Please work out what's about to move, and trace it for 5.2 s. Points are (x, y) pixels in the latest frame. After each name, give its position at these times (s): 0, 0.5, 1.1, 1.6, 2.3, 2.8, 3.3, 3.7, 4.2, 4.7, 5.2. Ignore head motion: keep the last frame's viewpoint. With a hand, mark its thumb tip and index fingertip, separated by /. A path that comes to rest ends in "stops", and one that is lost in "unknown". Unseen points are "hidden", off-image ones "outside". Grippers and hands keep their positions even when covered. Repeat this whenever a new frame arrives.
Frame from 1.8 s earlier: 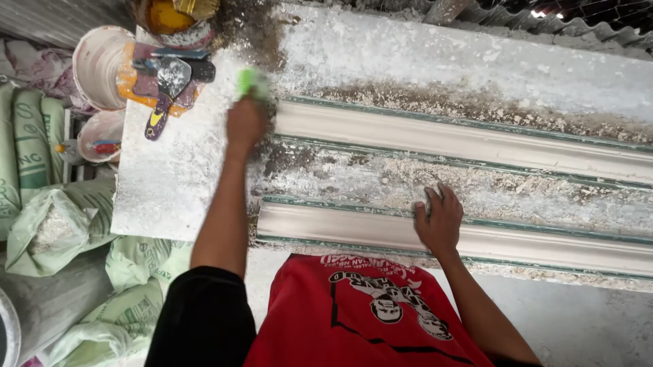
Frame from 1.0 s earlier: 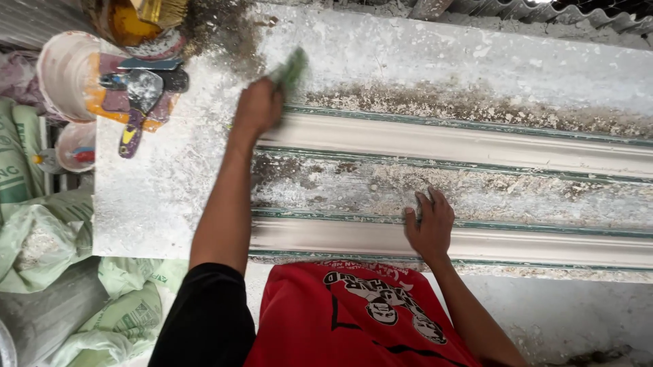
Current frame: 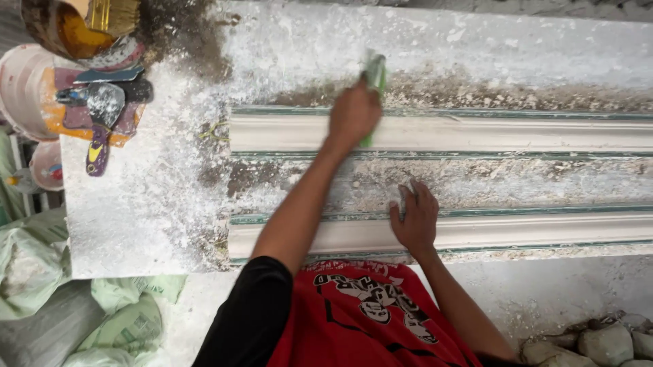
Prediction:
green scrub brush: (373, 92) (372, 76) (320, 51) (295, 75) (304, 114) (351, 107) (481, 116) (510, 117) (443, 127) (231, 154) (401, 148)
left hand: (373, 94)/(365, 74) (374, 95)/(373, 61) (332, 58)/(329, 60) (292, 85)/(283, 62) (315, 107)/(328, 110) (351, 115)/(333, 105) (479, 113)/(441, 91) (523, 121)/(495, 96) (454, 122)/(418, 109) (242, 160)/(235, 146) (408, 157)/(366, 144)
right hand: (394, 203)/(402, 188) (390, 204)/(401, 187) (401, 219)/(412, 193) (517, 178)/(531, 156) (540, 187)/(547, 166) (538, 189)/(547, 168) (535, 190)/(541, 170) (532, 189)/(538, 168) (523, 191)/(532, 170) (525, 187)/(535, 166) (545, 186)/(556, 166)

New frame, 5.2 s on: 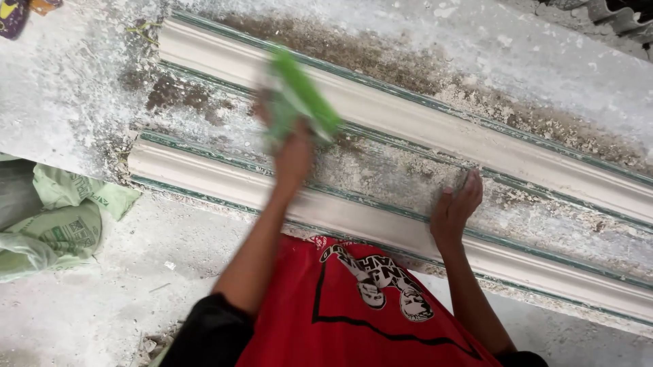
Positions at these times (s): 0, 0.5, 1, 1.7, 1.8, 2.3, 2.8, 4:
green scrub brush: (298, 100) (376, 170) (313, 156) (271, 188) (207, 129) (50, 123) (90, 176) (270, 252)
left hand: (297, 109)/(266, 86) (369, 168)/(366, 126) (321, 168)/(316, 133) (259, 172)/(250, 136) (201, 136)/(207, 149) (40, 145)/(46, 144) (97, 196)/(85, 175) (272, 267)/(266, 228)
right hand: (449, 190)/(469, 173) (445, 177)/(455, 157) (367, 189)/(371, 168) (319, 194)/(332, 174) (319, 190)/(332, 169) (312, 187)/(324, 166) (313, 189)/(324, 168) (350, 244)/(340, 233)

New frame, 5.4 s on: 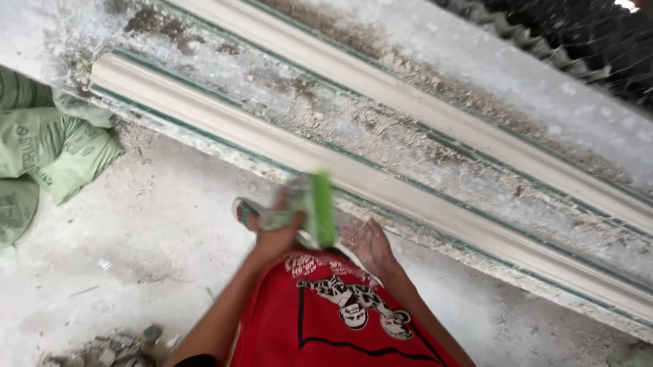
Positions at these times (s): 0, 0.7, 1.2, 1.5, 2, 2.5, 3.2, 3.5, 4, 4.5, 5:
green scrub brush: (311, 210) (238, 105) (345, 149) (238, 91) (256, 95) (366, 163) (374, 147) (316, 73) (419, 152) (346, 93) (339, 62)
left hand: (303, 214)/(294, 180) (232, 107)/(209, 75) (336, 139)/(328, 112) (233, 70)/(207, 62) (241, 73)/(242, 75) (371, 149)/(366, 156) (362, 152)/(365, 116) (323, 73)/(319, 21) (406, 165)/(426, 129) (353, 121)/(354, 81) (332, 61)/(346, 34)
right hand: (376, 216)/(360, 217) (387, 209)/(375, 209) (402, 154)/(399, 145) (387, 150)/(396, 136) (384, 161)/(395, 148) (384, 165)/(391, 156) (380, 169)/(388, 157) (382, 170)/(391, 160) (373, 181)/(387, 166) (393, 171)/(407, 158) (391, 173)/(404, 162)

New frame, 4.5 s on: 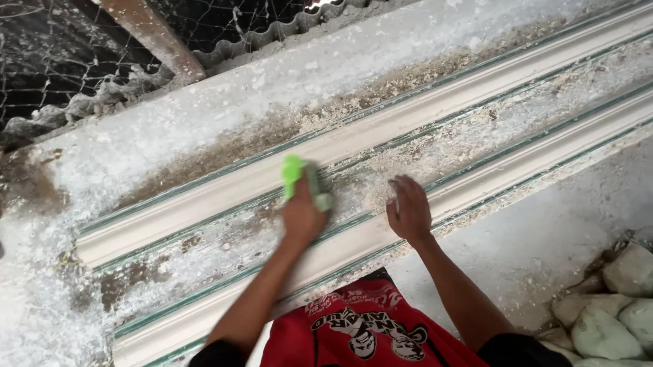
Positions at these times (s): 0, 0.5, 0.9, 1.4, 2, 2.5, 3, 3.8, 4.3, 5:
green scrub brush: (305, 182) (283, 180) (421, 142) (251, 174) (213, 129) (319, 65) (439, 85) (443, 132) (378, 198) (343, 241)
left hand: (329, 197)/(301, 168) (279, 187)/(267, 154) (414, 157)/(421, 138) (252, 153)/(256, 151) (243, 112)/(209, 109) (314, 69)/(309, 65) (432, 99)/(429, 70) (440, 135)/(420, 106) (394, 205)/(385, 182) (348, 233)/(346, 217)
right hand: (392, 200)/(392, 182) (392, 203)/(392, 185) (386, 207)/(385, 190) (489, 124)/(486, 110) (448, 91)/(447, 74) (452, 90)/(450, 74) (446, 100)/(446, 89) (448, 99)/(445, 83) (477, 182)/(479, 165) (471, 238)/(478, 224)

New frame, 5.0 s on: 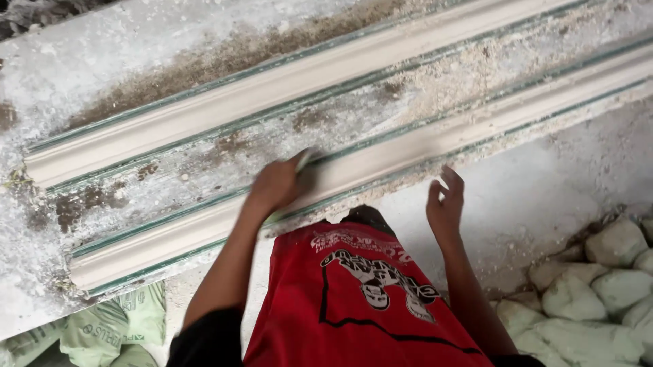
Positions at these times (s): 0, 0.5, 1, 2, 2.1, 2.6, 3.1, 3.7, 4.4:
green scrub brush: (298, 181) (291, 196) (418, 168) (237, 174) (213, 200) (434, 144) (422, 151) (343, 192) (294, 276)
left hand: (303, 173)/(304, 157) (290, 209)/(284, 208) (403, 177)/(432, 166) (225, 164)/(208, 135) (204, 189)/(174, 170) (435, 137)/(425, 111) (422, 146)/(416, 142) (330, 207)/(304, 202) (290, 286)/(266, 298)
right hand: (436, 183)/(446, 168) (418, 191)/(419, 191) (415, 199)/(413, 193) (422, 187)/(412, 192) (430, 182)/(421, 180) (467, 141)/(463, 133) (472, 135)/(468, 113) (468, 122)/(465, 103) (546, 175)/(529, 177)

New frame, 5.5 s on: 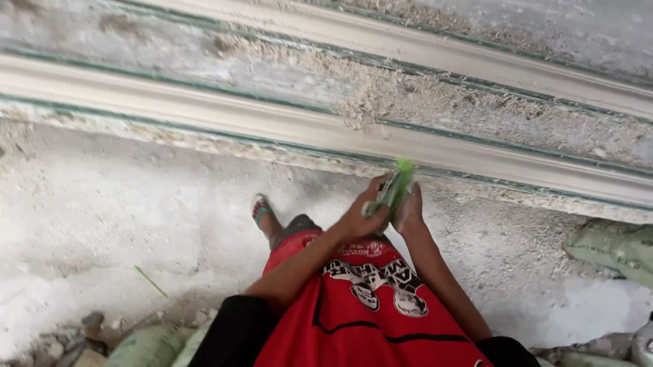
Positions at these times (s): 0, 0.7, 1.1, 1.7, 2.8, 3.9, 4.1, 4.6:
green scrub brush: (394, 192) (452, 216) (263, 135) (210, 96) (350, 91) (273, 58) (329, 56) (313, 42)
left hand: (386, 209)/(390, 191) (442, 219)/(444, 181) (253, 131)/(226, 131) (201, 84)/(164, 79) (344, 93)/(353, 77) (270, 65)/(256, 46) (321, 52)/(306, 20) (323, 43)/(293, 24)
right hand: (415, 183)/(386, 181) (449, 196)/(433, 200) (447, 199)/(441, 193) (449, 157)/(450, 167) (409, 101)/(417, 87) (405, 99)/(412, 87) stops

